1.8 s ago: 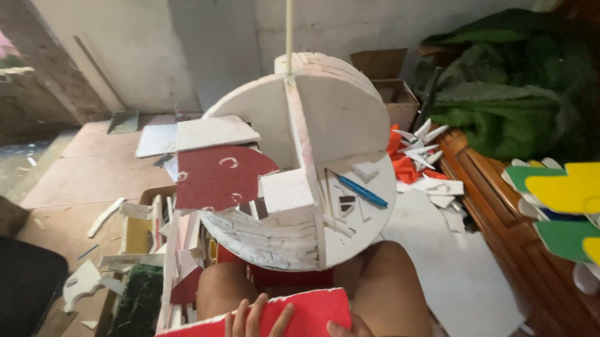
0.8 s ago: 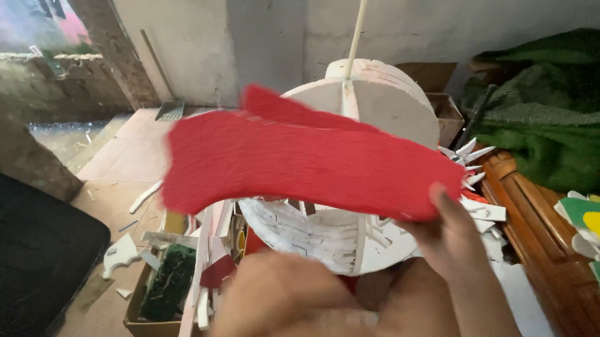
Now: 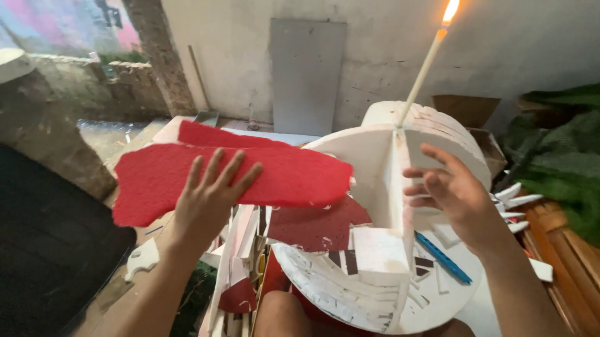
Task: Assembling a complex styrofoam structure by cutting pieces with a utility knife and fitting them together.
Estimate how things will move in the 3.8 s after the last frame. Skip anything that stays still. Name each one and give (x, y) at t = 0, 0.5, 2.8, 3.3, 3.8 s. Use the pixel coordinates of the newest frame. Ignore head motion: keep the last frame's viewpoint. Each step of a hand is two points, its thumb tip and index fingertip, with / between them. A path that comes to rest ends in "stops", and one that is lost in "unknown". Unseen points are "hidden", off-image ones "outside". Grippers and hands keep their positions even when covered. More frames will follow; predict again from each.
large red foam sheet with white back: (230, 180) (245, 229) (288, 172) (185, 169) (156, 296)
narrow red foam strip: (230, 138) (221, 162) hidden hidden hidden
left hand: (222, 184)/(256, 162) (251, 243)/(272, 220) (262, 194)/(300, 157) (156, 225)/(134, 204) (145, 317)/(142, 309)
right hand: (431, 177)/(424, 150) (264, 199)/(273, 196) unknown

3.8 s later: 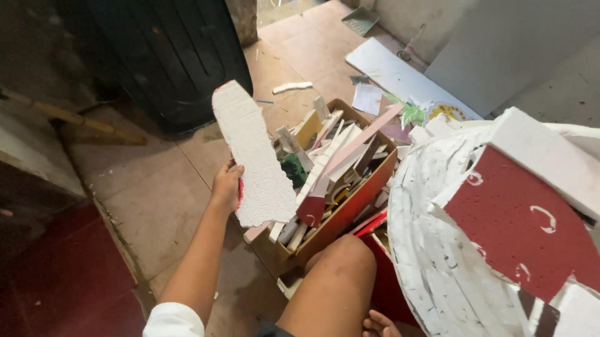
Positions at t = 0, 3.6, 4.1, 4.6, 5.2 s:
large red foam sheet with white back: (253, 157) (317, 171) stops
white foam piece with curved edge: hidden (366, 100) (479, 210) (505, 178) (509, 156)
left hand: (241, 169)/(240, 160) (338, 99)/(334, 93) (462, 124)/(468, 107) (520, 124)/(494, 117) (467, 129)/(455, 107)

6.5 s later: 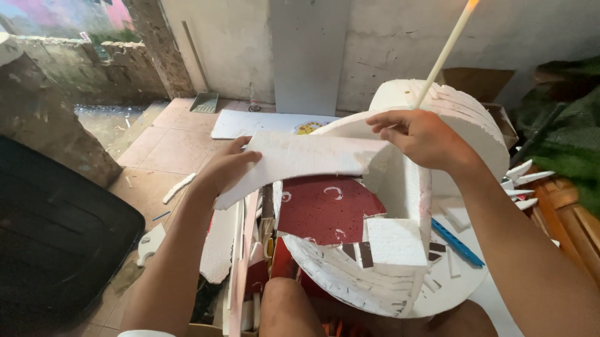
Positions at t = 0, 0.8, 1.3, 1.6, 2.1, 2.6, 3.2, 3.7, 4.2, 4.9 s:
white foam piece with curved edge: (305, 156) (417, 228) (222, 311) (188, 333) (195, 300) (190, 295) (188, 296) (155, 290) (159, 335) outside
blue utility knife: (456, 242) (456, 242) (445, 241) (471, 236) (246, 302) (208, 282) (209, 289) (226, 297) (222, 309) (188, 292)
left hand: (253, 156)/(249, 142) (379, 235)/(354, 222) (215, 293)/(210, 272) (184, 307)/(173, 289) (195, 294)/(190, 289) (193, 286)/(192, 276) (187, 283)/(187, 276) (150, 273)/(148, 268) (161, 304)/(164, 294) outside/(129, 326)
right hand: (386, 133)/(370, 121) (476, 236)/(458, 197) (460, 258)/(457, 241) (486, 262)/(480, 249) (258, 328)/(250, 288) (223, 304)/(212, 275) (229, 314)/(216, 285) (230, 329)/(219, 300) (210, 277)/(214, 290) outside/(189, 333)

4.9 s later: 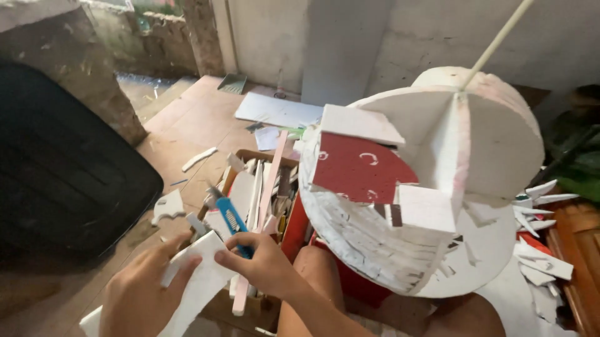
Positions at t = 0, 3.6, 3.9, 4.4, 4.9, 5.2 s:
white foam piece with curved edge: (192, 281) (260, 169) (260, 227) (253, 225) (248, 218) (238, 212)
blue utility knife: (232, 221) hidden (318, 255) (252, 242) (239, 245) (236, 253)
left hand: (191, 263)/(180, 239) (231, 218)/(227, 199) (232, 276)/(231, 274) (225, 266)/(216, 270) (211, 263)/(208, 261) (191, 253)/(198, 253)

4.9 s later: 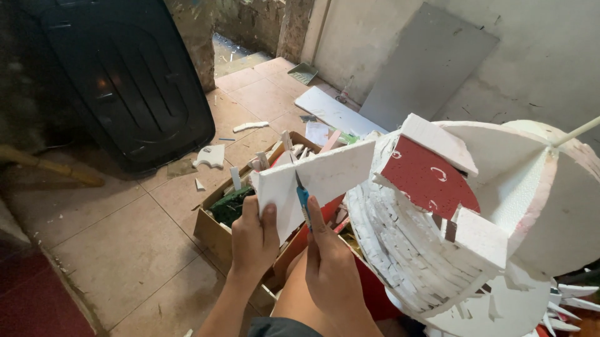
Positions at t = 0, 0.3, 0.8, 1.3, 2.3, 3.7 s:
white foam piece with curved edge: (314, 183) (307, 175) (254, 130) (283, 194) (391, 230) (446, 137)
blue utility knife: (304, 200) (298, 206) (283, 249) (296, 236) (385, 191) outside
white foam offcut strip: hidden hidden hidden (238, 229) (247, 227) (260, 217)
left hand: (270, 207)/(267, 205) (259, 192)/(259, 195) (205, 154)/(212, 165) (223, 212)/(242, 200) (244, 222)/(237, 222) (413, 126)/(404, 131)
right hand: (310, 242)/(312, 199) (303, 244)/(301, 204) (288, 284)/(277, 253) (292, 200)/(283, 215) (363, 251)/(364, 242) outside

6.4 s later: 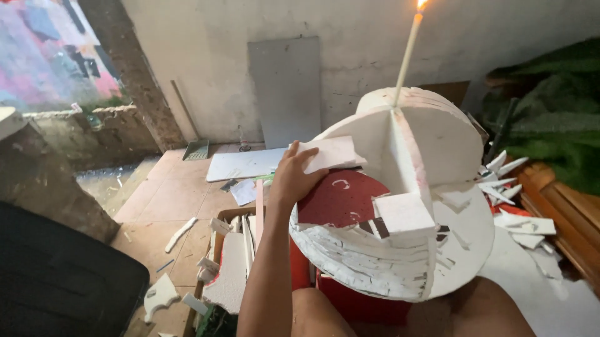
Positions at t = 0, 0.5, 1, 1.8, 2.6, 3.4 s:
blue utility knife: hidden hidden (599, 218) (369, 164) (367, 166) (376, 178)

